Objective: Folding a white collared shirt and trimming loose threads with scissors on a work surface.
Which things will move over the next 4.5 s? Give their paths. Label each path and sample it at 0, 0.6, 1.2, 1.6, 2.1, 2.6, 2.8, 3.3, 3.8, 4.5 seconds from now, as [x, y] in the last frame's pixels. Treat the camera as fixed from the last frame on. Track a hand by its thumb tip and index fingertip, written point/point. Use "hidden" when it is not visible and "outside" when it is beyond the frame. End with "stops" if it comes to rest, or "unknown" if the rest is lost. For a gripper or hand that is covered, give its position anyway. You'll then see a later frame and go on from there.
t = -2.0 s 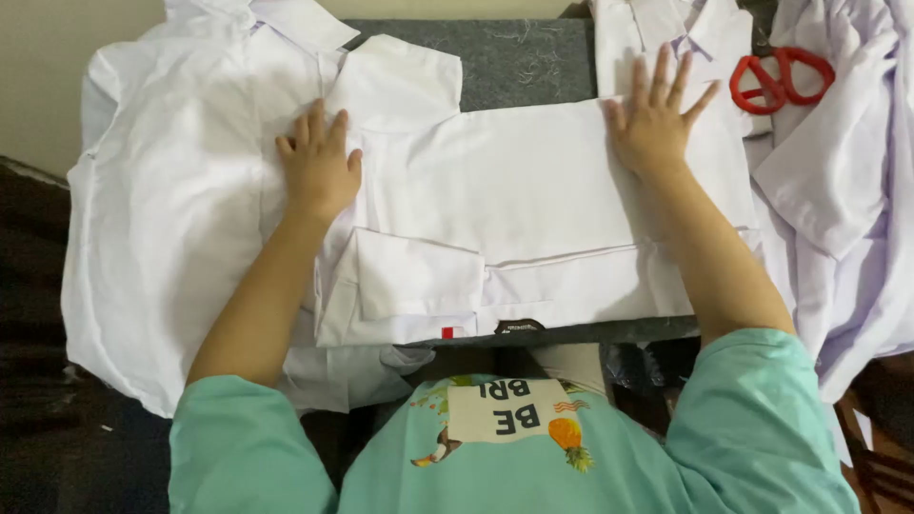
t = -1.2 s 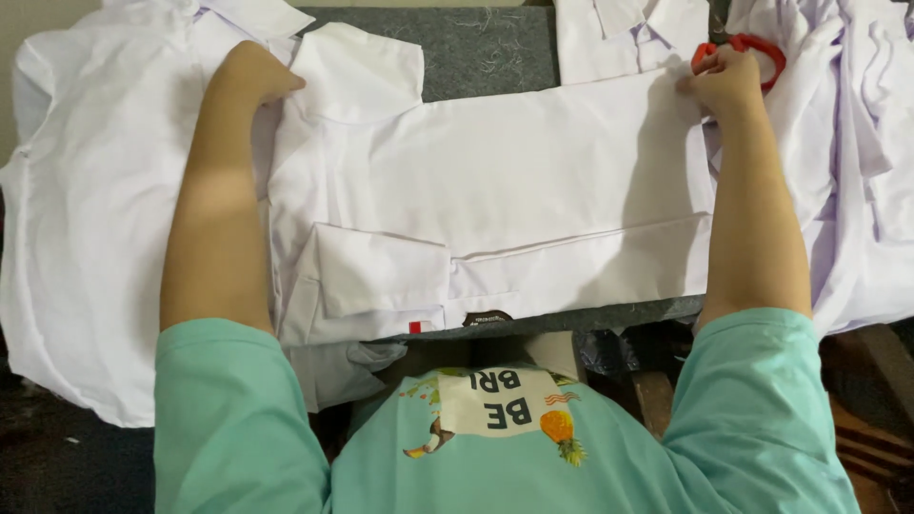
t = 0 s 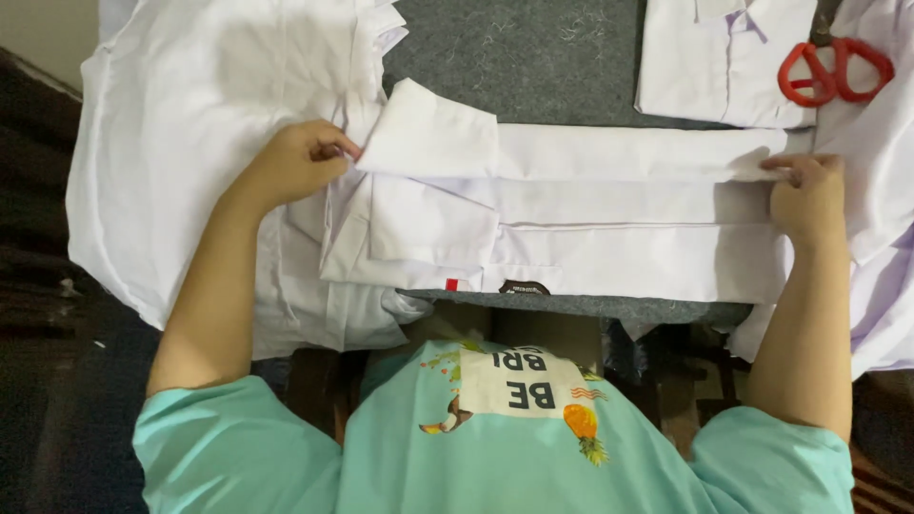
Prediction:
left hand: [345, 163]/[361, 158] [403, 153]/[377, 106] [330, 174]/[340, 157] [330, 83]/[319, 111] [344, 100]/[336, 123] [345, 87]/[318, 131] [343, 84]/[328, 122] [335, 100]/[330, 121] [339, 112]/[332, 104] [336, 113]/[338, 96]
right hand: [801, 194]/[764, 167] [521, 173]/[517, 151] [554, 219]/[535, 187] [769, 152]/[780, 150] [763, 152]/[775, 163] [765, 159]/[779, 172] [765, 120]/[786, 168] [771, 127]/[779, 141] [789, 142]/[791, 142] [509, 246]/[503, 198]

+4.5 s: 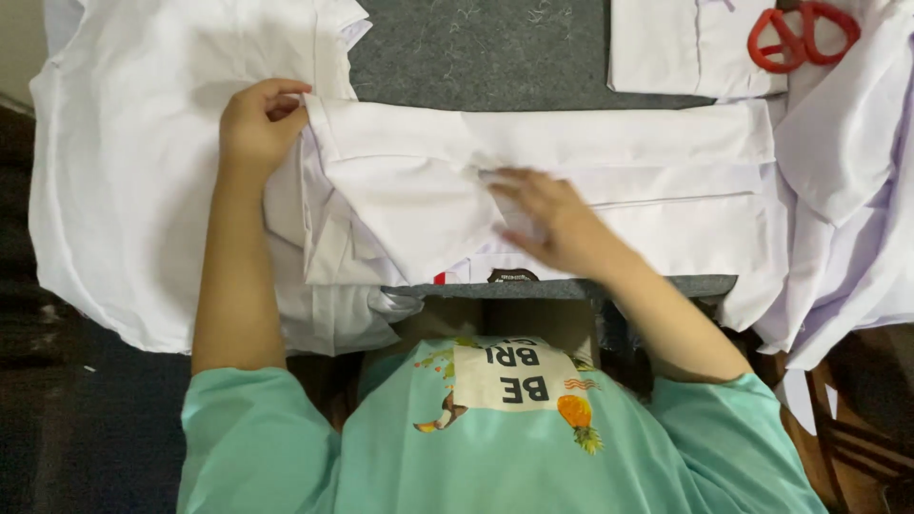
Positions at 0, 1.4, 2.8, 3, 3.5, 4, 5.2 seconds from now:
left hand: [308, 111]/[309, 93] [321, 103]/[310, 109] [328, 158]/[343, 114] [365, 246]/[413, 204] [366, 221]/[390, 219] [364, 253]/[385, 218] [317, 91]/[318, 97]
right hand: [497, 235]/[487, 186] [756, 94]/[760, 110] [772, 133]/[791, 120] [759, 145]/[776, 154] [776, 154]/[788, 147] [767, 159]/[779, 155] [772, 104]/[772, 105]

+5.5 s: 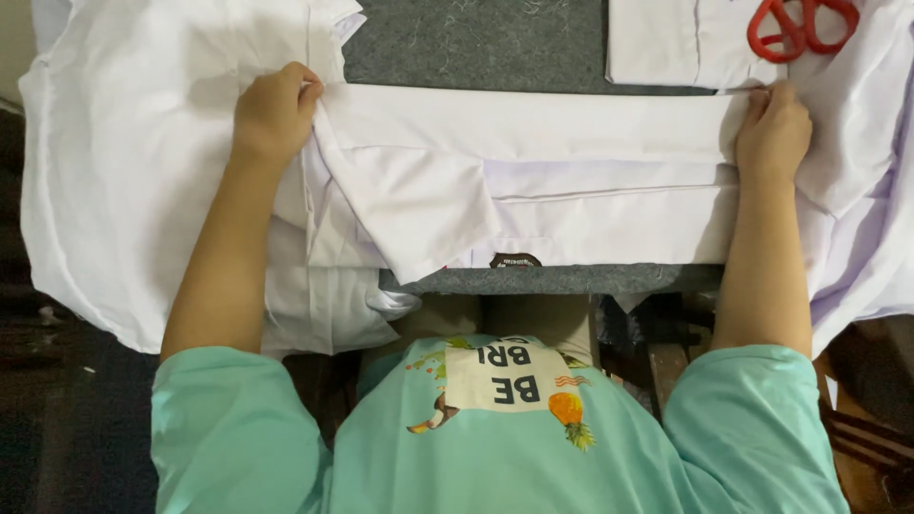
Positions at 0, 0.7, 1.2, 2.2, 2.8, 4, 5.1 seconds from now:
left hand: [313, 87]/[312, 87] [384, 77]/[372, 56] [461, 151]/[445, 113] [469, 193]/[438, 140] [466, 188]/[436, 134] [394, 261]/[405, 215] [378, 155]/[369, 163]
right hand: [765, 93]/[764, 101] [725, 91]/[741, 81] [574, 140]/[578, 107] [463, 165]/[452, 150] [481, 66]/[472, 75] [497, 235]/[482, 215] [479, 169]/[485, 145]

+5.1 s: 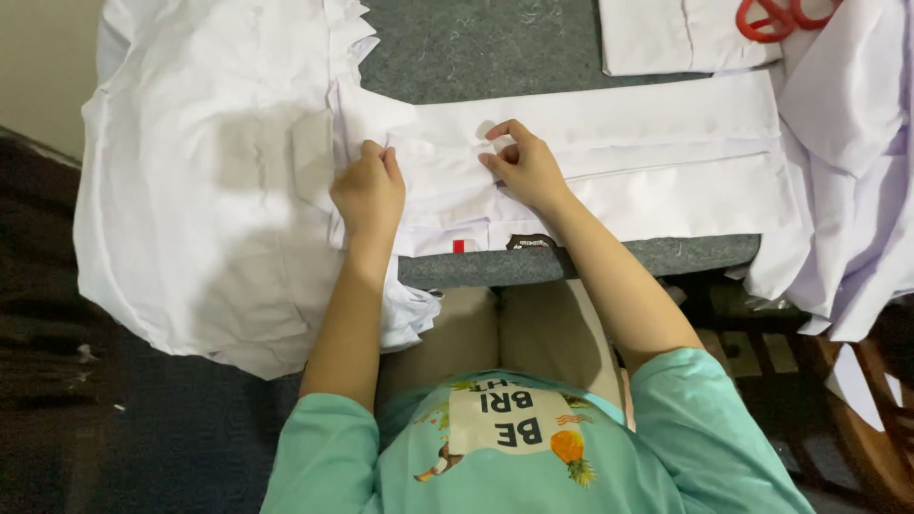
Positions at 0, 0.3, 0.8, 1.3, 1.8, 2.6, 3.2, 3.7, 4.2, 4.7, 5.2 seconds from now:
white collared shirt with red tag: [550, 171] [548, 169] [546, 169] [548, 171] [548, 169] [547, 172] [543, 156] [536, 147] [549, 159] [545, 169] [543, 164]
left hand: [388, 156]/[380, 164] [397, 158]/[369, 126] [441, 179]/[433, 143] [453, 176]/[432, 146] [457, 168]/[430, 136] [348, 229]/[328, 236] [344, 244]/[334, 248] [334, 230]/[320, 225] [462, 159]/[437, 121] [462, 160]/[433, 132] [593, 203]/[580, 159]
right hand: [484, 164]/[488, 142] [484, 165]/[491, 150] [445, 177]/[443, 146] [442, 188]/[464, 154] [463, 182]/[467, 149] [352, 85]/[340, 80] [328, 92]/[329, 94] [329, 99]/[331, 93] [465, 136]/[469, 104] [701, 119]/[710, 96] [608, 179]/[615, 140]

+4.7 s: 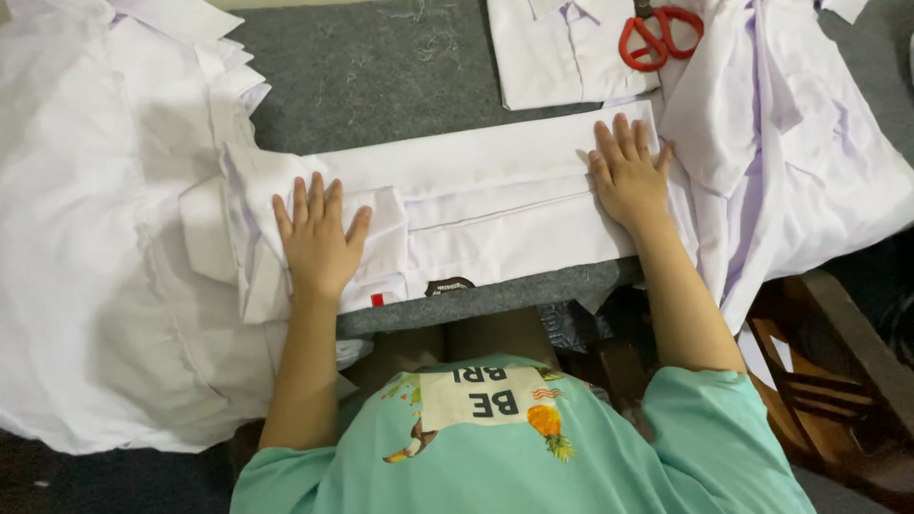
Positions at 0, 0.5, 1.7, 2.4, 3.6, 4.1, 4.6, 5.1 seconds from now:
white collared shirt with red tag: [454, 211] [450, 210] [430, 214] [427, 219] [404, 219] [407, 219] [403, 217] [402, 212]
left hand: [369, 212]/[336, 184] [501, 246]/[485, 202] [626, 170]/[611, 136] [615, 208]/[618, 163] [570, 119]/[552, 109] [560, 140]/[574, 110] [553, 139]/[571, 108] [550, 221]/[551, 178]
right hand: [592, 153]/[600, 127] [512, 220]/[517, 179] [631, 151]/[643, 148] [623, 159]/[638, 137] [592, 267]/[575, 275] [579, 255]/[586, 278] [547, 283]/[549, 315] [594, 237]/[585, 207]

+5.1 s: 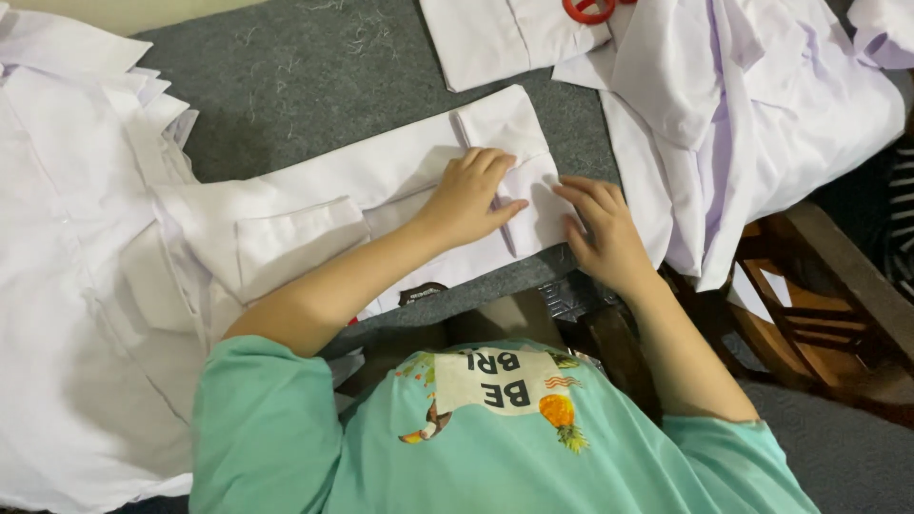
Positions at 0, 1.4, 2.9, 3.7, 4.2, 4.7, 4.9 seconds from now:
left hand: [520, 208]/[514, 162] [542, 242]/[527, 175] [450, 125]/[463, 106] [464, 107]/[458, 106] [524, 170]/[531, 124] [512, 209]/[516, 166] [534, 246]/[533, 193]
right hand: [566, 220]/[551, 190] [546, 248]/[529, 214] [485, 174]/[483, 165] [484, 173]/[482, 164] [562, 158]/[552, 153] [591, 197]/[621, 146] [585, 204]/[588, 196]

